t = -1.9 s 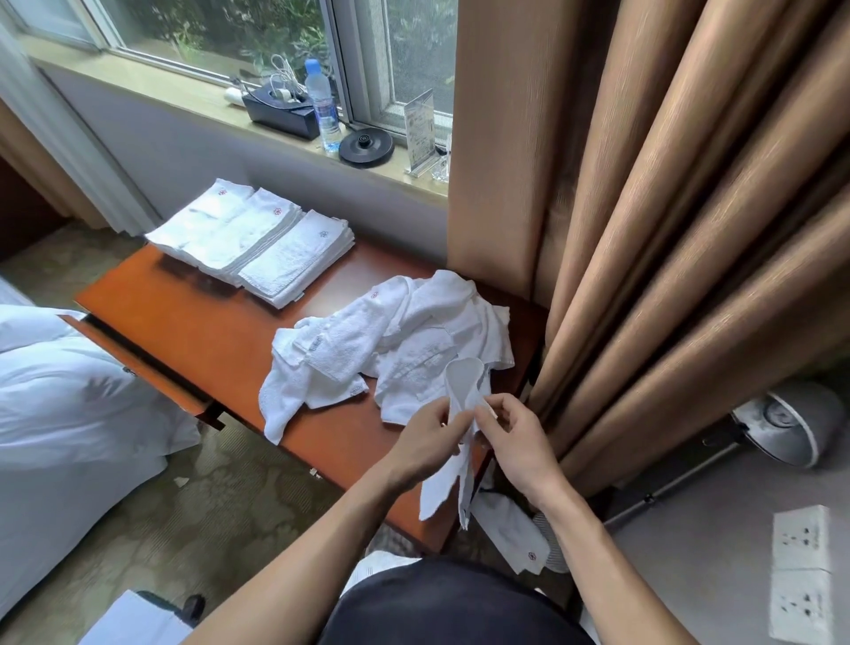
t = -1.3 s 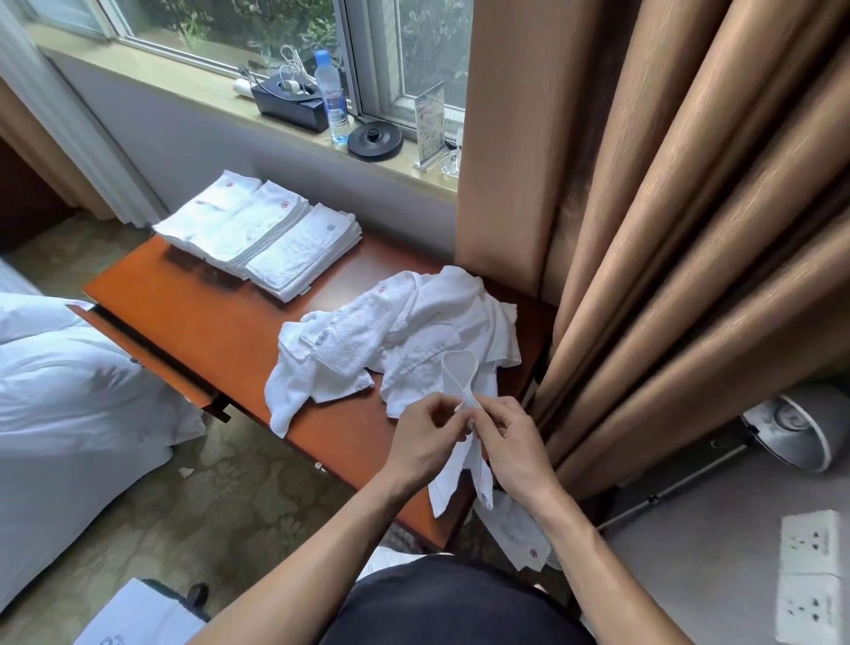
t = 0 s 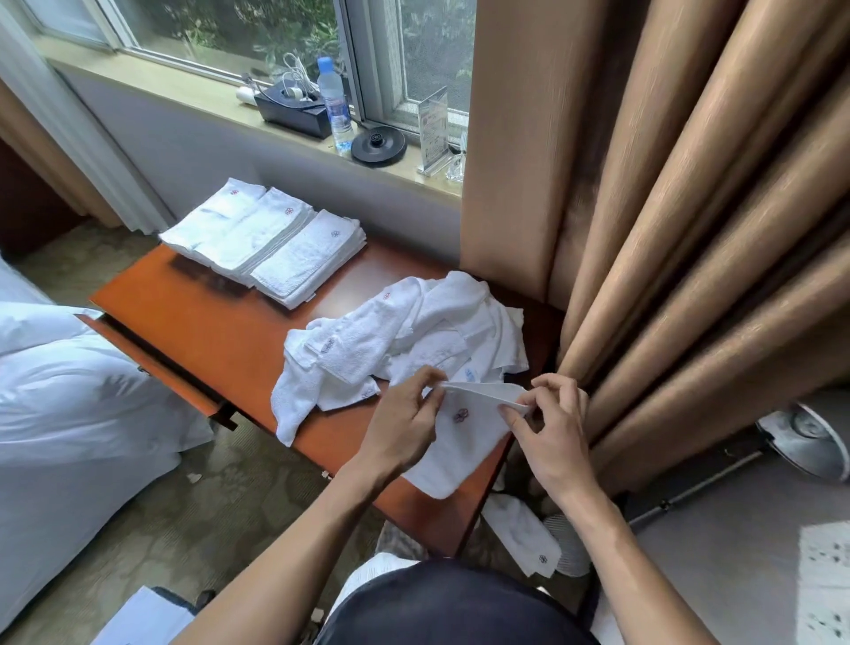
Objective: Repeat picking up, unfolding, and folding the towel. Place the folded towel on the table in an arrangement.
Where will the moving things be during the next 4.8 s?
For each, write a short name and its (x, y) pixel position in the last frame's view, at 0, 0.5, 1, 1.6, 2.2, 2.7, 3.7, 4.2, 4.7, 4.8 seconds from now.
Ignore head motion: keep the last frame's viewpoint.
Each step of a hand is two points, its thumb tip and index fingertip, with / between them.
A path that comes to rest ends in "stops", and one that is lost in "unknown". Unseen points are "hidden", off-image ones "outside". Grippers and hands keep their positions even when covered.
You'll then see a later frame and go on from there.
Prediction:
white towel with pale red flower: (462, 436) (474, 427) (464, 420) (401, 395) (204, 320) (160, 285) (171, 214) (243, 204) (283, 225) (288, 227)
left hand: (442, 386)/(450, 387) (440, 393)/(443, 390) (425, 372)/(437, 372) (373, 352)/(358, 353) (210, 304)/(200, 306) (158, 262)/(156, 249) (193, 194)/(189, 189) (270, 178)/(268, 174) (311, 199)/(310, 199) (315, 202)/(316, 204)
right hand: (503, 409)/(517, 409) (498, 408)/(513, 394) (497, 397)/(508, 401) (437, 351)/(434, 352) (251, 293)/(249, 294) (216, 267)/(212, 268) (222, 202)/(220, 204) (295, 184)/(296, 195) (335, 222)/(338, 214) (335, 227)/(347, 220)

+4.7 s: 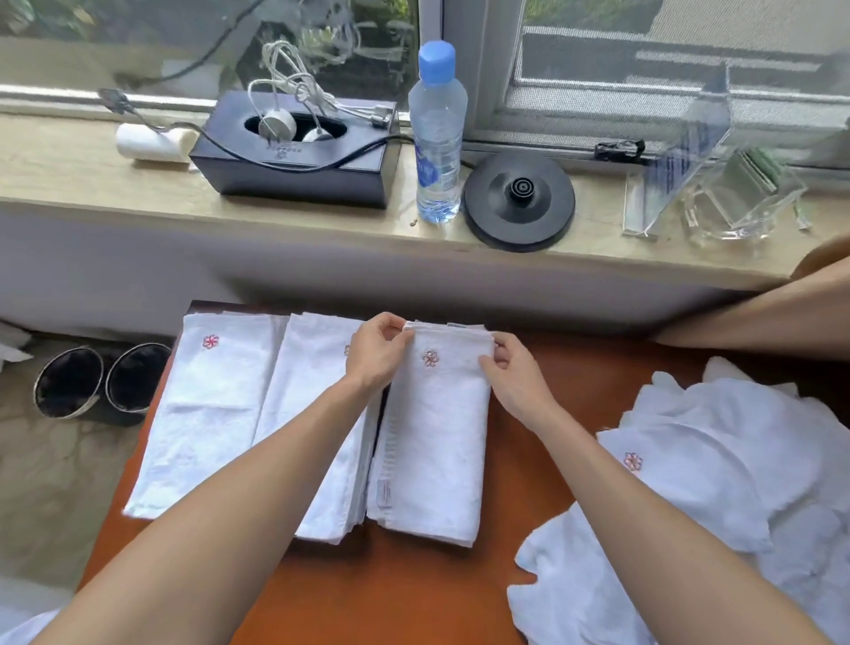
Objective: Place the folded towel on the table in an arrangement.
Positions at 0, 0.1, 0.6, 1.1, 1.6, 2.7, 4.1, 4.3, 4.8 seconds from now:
white towel with blue flower: hidden hidden hidden hidden hidden hidden (822, 556) (822, 556) (849, 553)
left hand: (412, 328)/(411, 329) (411, 326)/(410, 326) (411, 420)/(410, 392) (390, 466)/(386, 436) (375, 511)/(386, 496) outside outside outside/(846, 590) outside
right hand: (483, 361)/(477, 342) (480, 367)/(483, 340) (472, 450)/(470, 428) (472, 501)/(459, 464) (458, 539)/(459, 491) outside outside outside outside

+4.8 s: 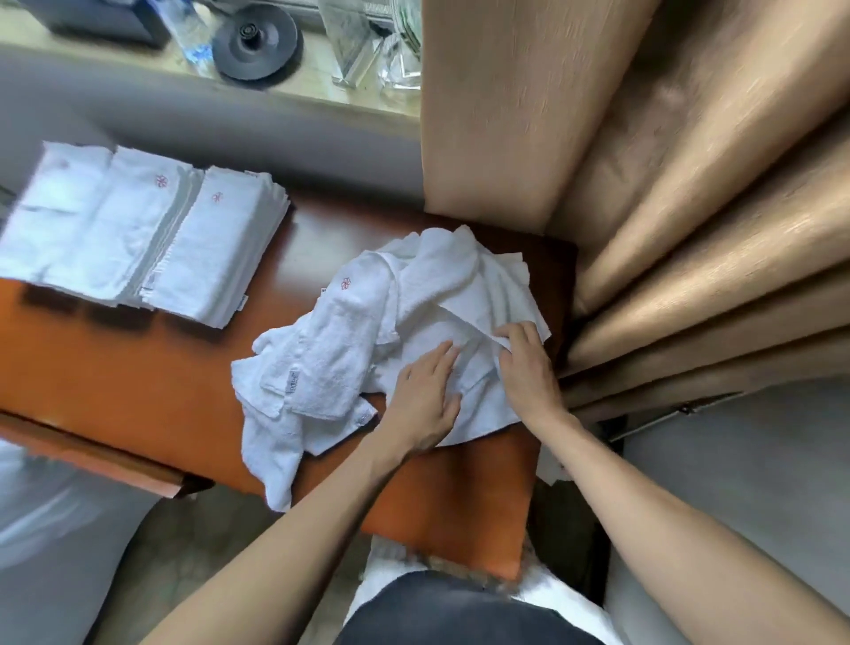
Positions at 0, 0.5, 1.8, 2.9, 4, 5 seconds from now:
white towel with blue flower: (478, 356) (544, 386) (651, 512) (668, 510) (638, 494) (656, 474)
left hand: (461, 392)/(460, 343) (536, 398)/(529, 327) (666, 471)/(681, 484) (664, 483)/(703, 485) (628, 461)/(643, 461) (599, 454)/(597, 466)
right hand: (509, 351)/(499, 339) (597, 381)/(572, 372) (698, 458)/(700, 466) (701, 496)/(697, 462) (698, 453)/(718, 450) (718, 450)/(717, 445)

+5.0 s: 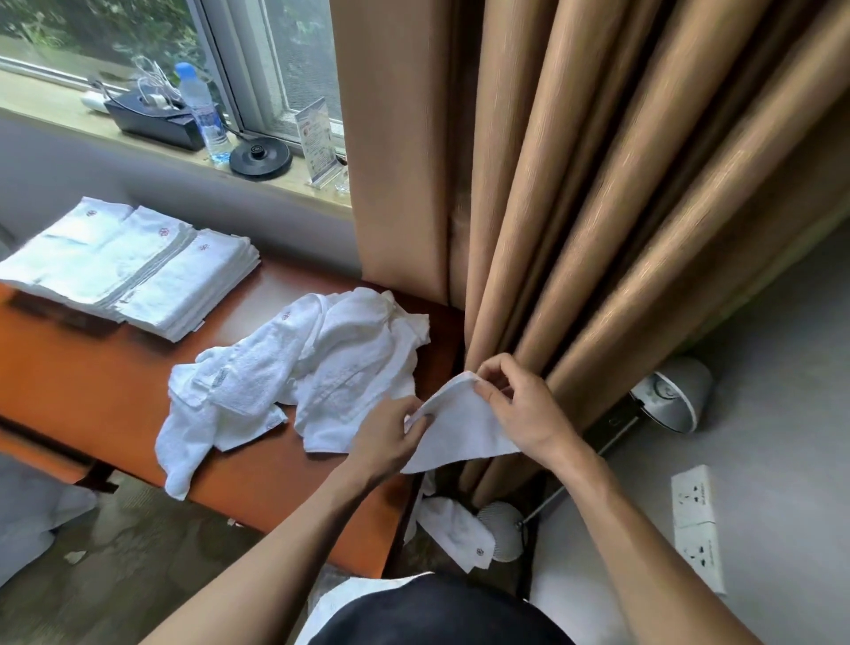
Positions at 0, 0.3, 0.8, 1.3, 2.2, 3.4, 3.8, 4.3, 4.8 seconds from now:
white towel with blue flower: (461, 426) (488, 435) (469, 474) (464, 467) (449, 431) (453, 465) (445, 452) (431, 444) (442, 425)
left hand: (427, 414)/(425, 423) (440, 427)/(436, 432) (485, 431)/(492, 423) (425, 446)/(426, 453) (445, 395)/(445, 389) (436, 390)/(454, 403) (447, 383)/(460, 404) (432, 378)/(443, 380) (439, 377)/(436, 388)
right hand: (474, 381)/(476, 381) (526, 390)/(530, 392) (483, 457)/(480, 424) (490, 435)/(500, 436) (461, 406)/(465, 418) (454, 391)/(459, 398) (456, 381)/(463, 389) (438, 374)/(447, 383) (433, 381)/(444, 380)

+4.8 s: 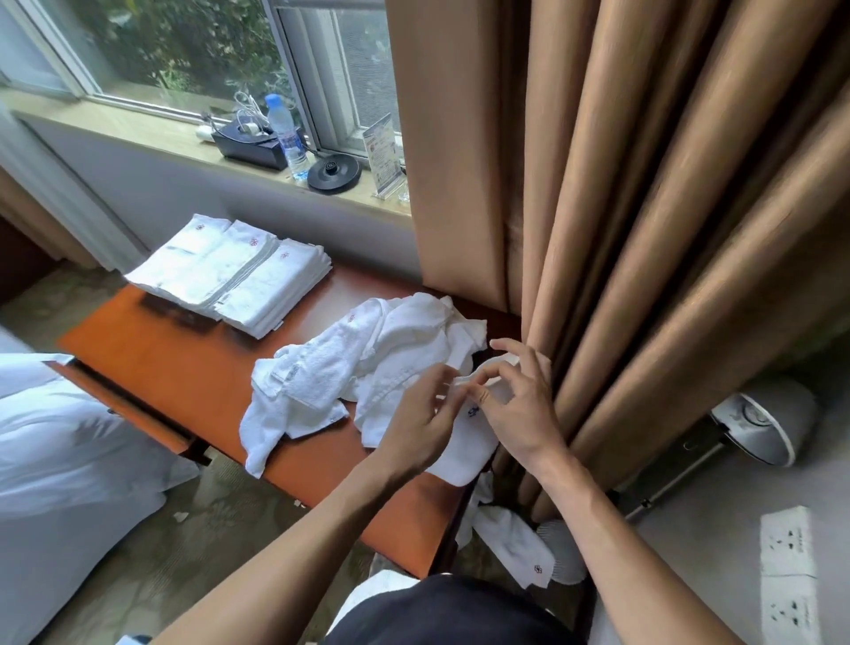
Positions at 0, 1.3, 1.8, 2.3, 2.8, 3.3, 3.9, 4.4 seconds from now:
white towel with blue flower: (469, 428) (228, 371) (145, 339) (64, 320) (23, 275) (40, 232) (120, 236) (160, 255)
left hand: (466, 381)/(463, 391) (175, 331)/(182, 333) (102, 299)/(108, 303) (14, 283)/(20, 285) outside (1, 194)/outside (114, 185)/(111, 185) (161, 203)/(162, 205)
right hand: (462, 384)/(473, 383) (251, 338)/(245, 321) (168, 308)/(157, 301) (80, 278)/(69, 277) (31, 246)/(28, 254) (56, 206)/(51, 210) (152, 192)/(150, 195) (193, 224)/(184, 218)

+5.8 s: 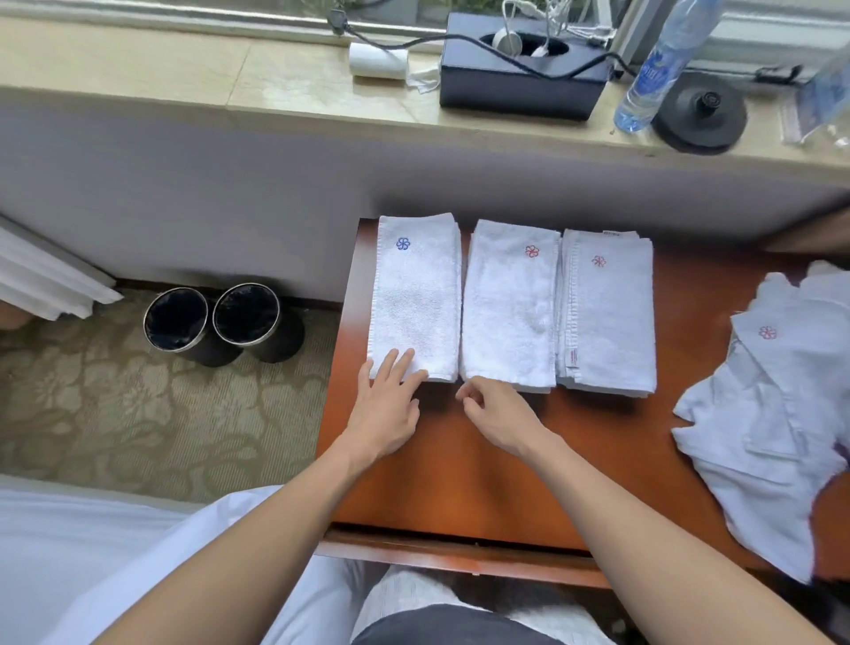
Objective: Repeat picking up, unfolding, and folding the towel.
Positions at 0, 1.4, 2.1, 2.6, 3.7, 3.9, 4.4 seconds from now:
white towel with red flower: (781, 383) (781, 383) (799, 378) outside outside outside outside
left hand: (413, 397)/(424, 370) (816, 490)/(839, 457) outside outside outside outside outside
right hand: (470, 399)/(458, 398) outside outside outside outside outside outside

